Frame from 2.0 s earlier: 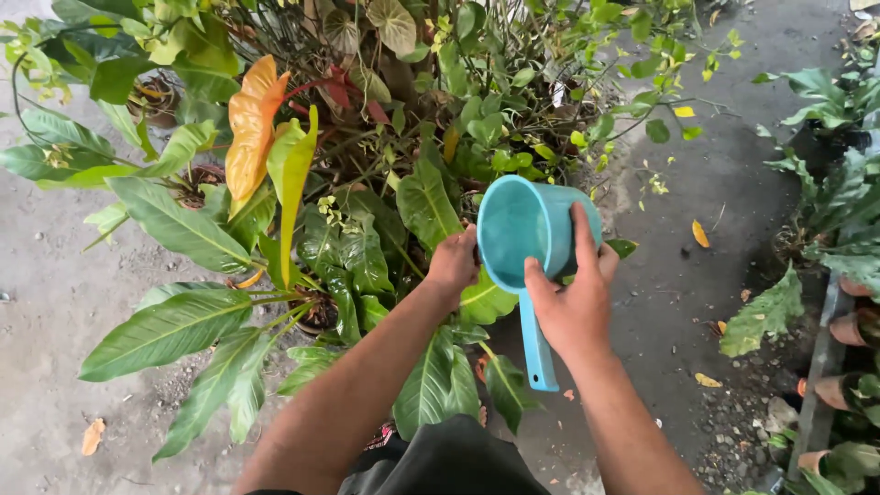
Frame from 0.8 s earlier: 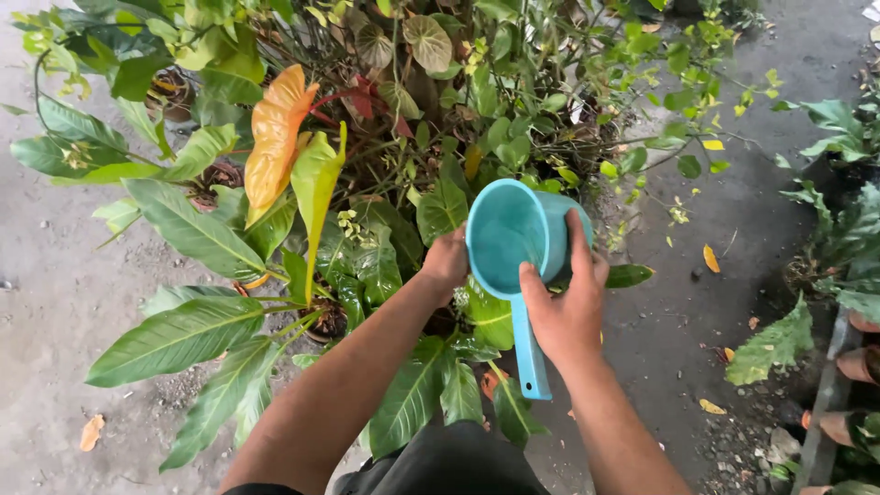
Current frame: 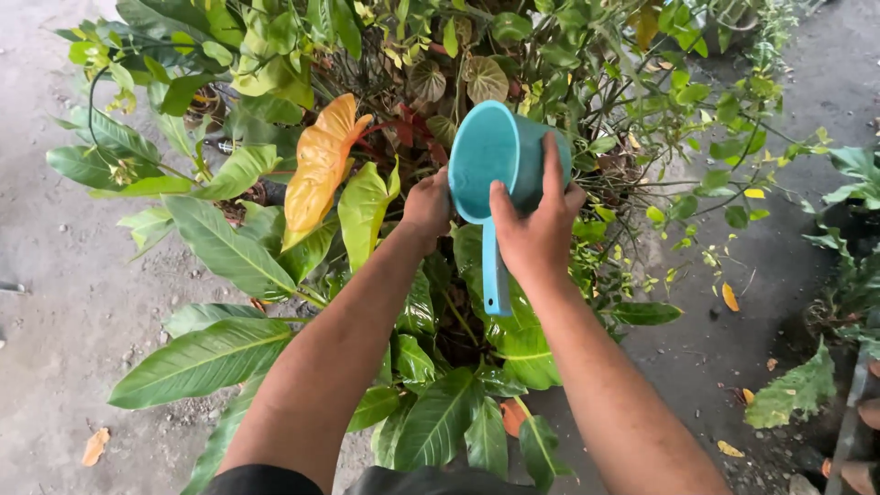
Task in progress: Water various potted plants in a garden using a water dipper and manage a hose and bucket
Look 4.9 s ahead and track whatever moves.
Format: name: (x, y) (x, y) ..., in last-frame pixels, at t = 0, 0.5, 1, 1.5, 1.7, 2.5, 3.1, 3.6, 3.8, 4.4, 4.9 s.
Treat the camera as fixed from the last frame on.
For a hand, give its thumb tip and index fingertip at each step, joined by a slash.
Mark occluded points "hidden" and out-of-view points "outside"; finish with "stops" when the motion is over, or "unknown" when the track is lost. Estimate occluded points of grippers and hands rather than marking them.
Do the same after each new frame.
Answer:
teal plastic water dipper: (502, 168) (501, 242) (579, 300) (660, 302) (684, 294) (646, 299) (541, 300) (633, 294) (682, 278) (821, 230) (844, 182)
left hand: (444, 169)/(450, 184) (457, 240)/(469, 255) (509, 279)/(519, 300) (553, 289)/(564, 304) (571, 282)/(585, 298) (539, 283)/(552, 303) (468, 292)/(481, 304) (545, 277)/(559, 297) (586, 265)/(596, 287) (680, 240)/(689, 258) (665, 209)/(670, 224)
right hand: (496, 188)/(551, 138) (512, 257)/(554, 212) (580, 328)/(622, 270) (664, 326)/(696, 266) (689, 319)/(723, 259) (654, 324)/(684, 261) (552, 327)/(578, 262) (638, 320)/(674, 258) (685, 305)/(727, 243) (821, 260)/(869, 199) (825, 216)/outside

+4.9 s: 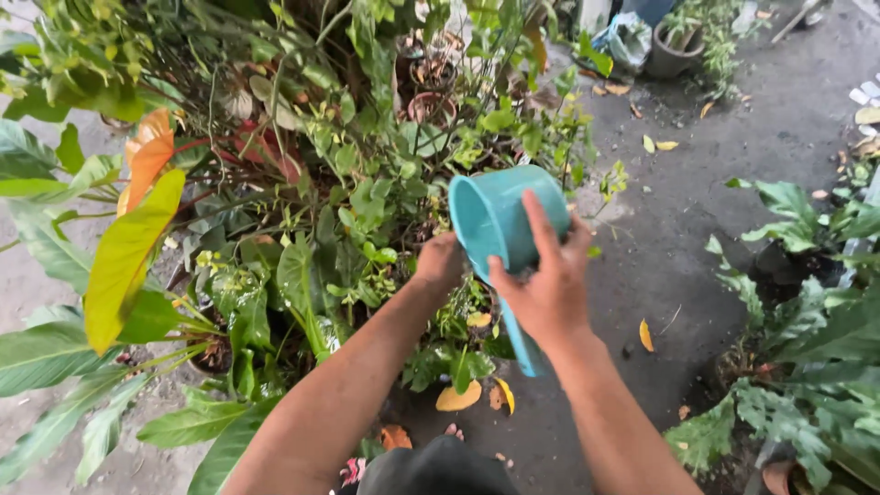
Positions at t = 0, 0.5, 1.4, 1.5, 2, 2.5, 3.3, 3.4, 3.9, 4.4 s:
teal plastic water dipper: (503, 226) (503, 194) (553, 301) (541, 313) (534, 445) outside outside outside outside outside
left hand: (459, 241)/(469, 257) (456, 216)/(449, 228) (501, 301)/(495, 318) (502, 319)/(495, 334) (482, 377)/(484, 389) (571, 448)/(564, 454) outside outside outside outside
right hand: (497, 261)/(531, 195) (485, 231)/(527, 165) (525, 333)/(585, 295) (533, 345)/(603, 311) (554, 485)/(590, 475) outside outside outside outside outside

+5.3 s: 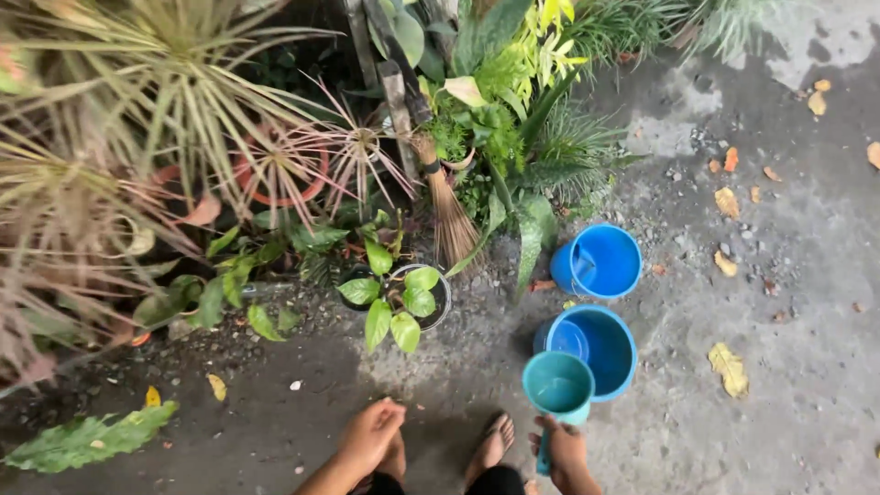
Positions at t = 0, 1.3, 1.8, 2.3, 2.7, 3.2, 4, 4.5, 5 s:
teal plastic water dipper: (558, 388) (543, 326) (369, 425) outside outside outside outside outside outside
dark blue bucket with wire handle: (591, 351) hidden hidden outside outside outside outside outside outside

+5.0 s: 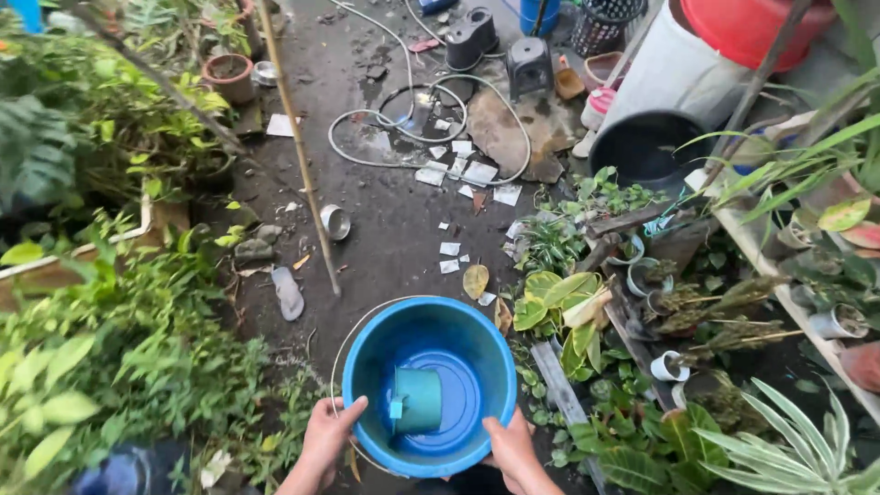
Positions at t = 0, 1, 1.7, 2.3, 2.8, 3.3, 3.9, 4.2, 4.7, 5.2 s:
teal plastic water dipper: (415, 401) (415, 156) (447, 70) (425, 76) (421, 90) (432, 94) stops
dark blue bucket with wire handle: (429, 386) (422, 153) (453, 68) (430, 75) (423, 92) (439, 95) (438, 71) stops
pale green garden hose: (524, 138) (524, 138) (524, 138) (524, 138) (524, 138) (509, 128) (503, 107) (481, 124) (477, 105) (481, 94)
left hand: (362, 399)/(348, 404) (382, 144)/(369, 149) (428, 65)/(424, 68) (417, 74)/(413, 82) (424, 93)/(419, 98) (434, 99)/(435, 101) (456, 47)/(458, 52) (461, 23)/(455, 38) (475, 25)/(475, 33) (483, 11)/(484, 20)
right hand: (488, 421)/(492, 397) (458, 149)/(458, 149) (488, 49)/(487, 55) (486, 45)/(487, 51) (495, 80)/(499, 84) (491, 90)/(494, 90) (499, 47)/(498, 50) (495, 46)/(494, 48) outside outside

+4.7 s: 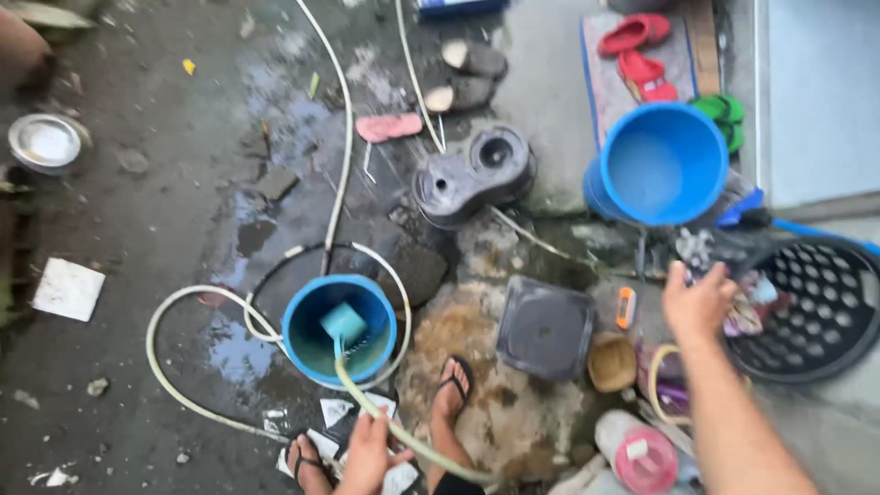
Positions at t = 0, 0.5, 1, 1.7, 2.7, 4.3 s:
pale green garden hose: (392, 426) (401, 415) (378, 430) (360, 470) (347, 465) outside
left hand: (385, 414)/(389, 407) (406, 414)/(411, 406) (419, 469)/(421, 441) outside outside outside
right hand: (678, 266)/(722, 266) (699, 251)/(688, 231) (389, 446)/(388, 430) outside/(376, 484) (358, 490)/(362, 491) outside

